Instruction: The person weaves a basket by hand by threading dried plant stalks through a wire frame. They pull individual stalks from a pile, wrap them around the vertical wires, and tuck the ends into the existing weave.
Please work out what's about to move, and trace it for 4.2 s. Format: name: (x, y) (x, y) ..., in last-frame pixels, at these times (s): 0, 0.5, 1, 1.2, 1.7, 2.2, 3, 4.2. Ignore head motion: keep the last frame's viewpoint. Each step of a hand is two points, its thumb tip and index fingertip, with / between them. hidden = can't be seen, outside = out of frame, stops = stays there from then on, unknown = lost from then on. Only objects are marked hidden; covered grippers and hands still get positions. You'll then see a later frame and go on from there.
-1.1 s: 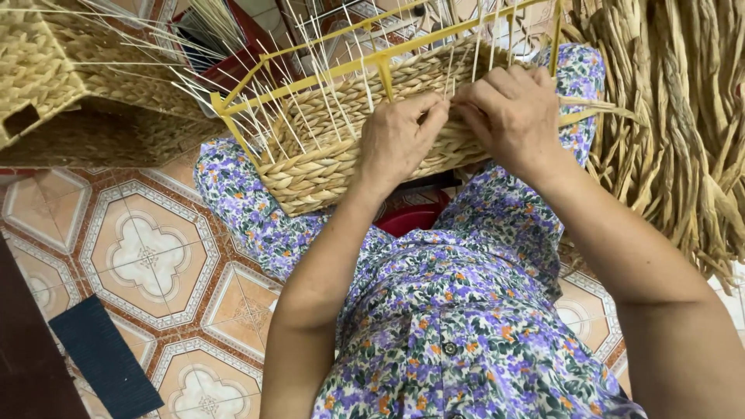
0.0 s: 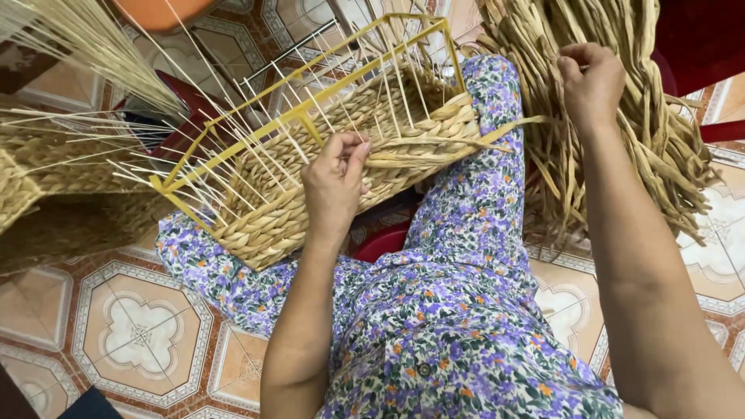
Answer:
long dried plant stalk: hidden hidden hidden hidden hidden hidden (482, 79) (430, 118)
dried plant weaving strand: (460, 141) (456, 143) (447, 151) (433, 150) (438, 148) (445, 151) (452, 134) (449, 180)
left hand: (366, 145)/(364, 140) (366, 145)/(364, 140) (370, 148)/(359, 146) (366, 161)/(356, 157) (366, 176)/(362, 176) (362, 137)/(350, 133) (383, 143)/(381, 141) (373, 127)/(382, 122)
right hand: (561, 59)/(558, 54) (631, 16)/(633, 16) unknown

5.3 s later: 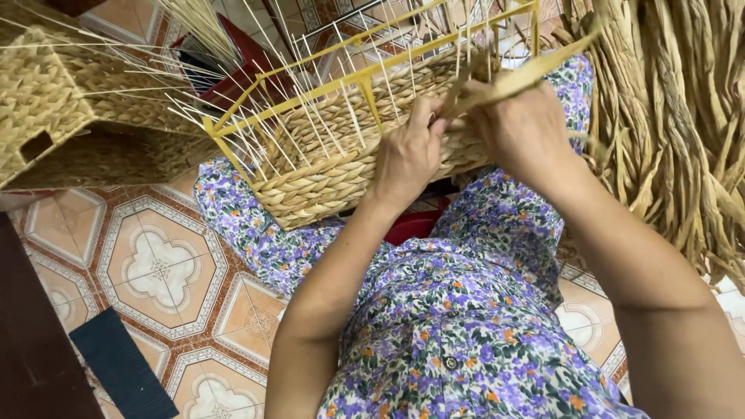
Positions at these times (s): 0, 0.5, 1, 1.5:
long dried plant stalk: (524, 76) (561, 107) (496, 113) (500, 110)
dried plant weaving strand: (512, 134) (504, 188) (502, 174) (500, 140)
left hand: (441, 119)/(436, 111) (462, 109)/(459, 106) (453, 102)/(459, 98) (465, 135)/(456, 73)
right hand: (471, 112)/(473, 103) (497, 127)/(490, 123) (512, 112)/(525, 106) (510, 154)/(517, 147)

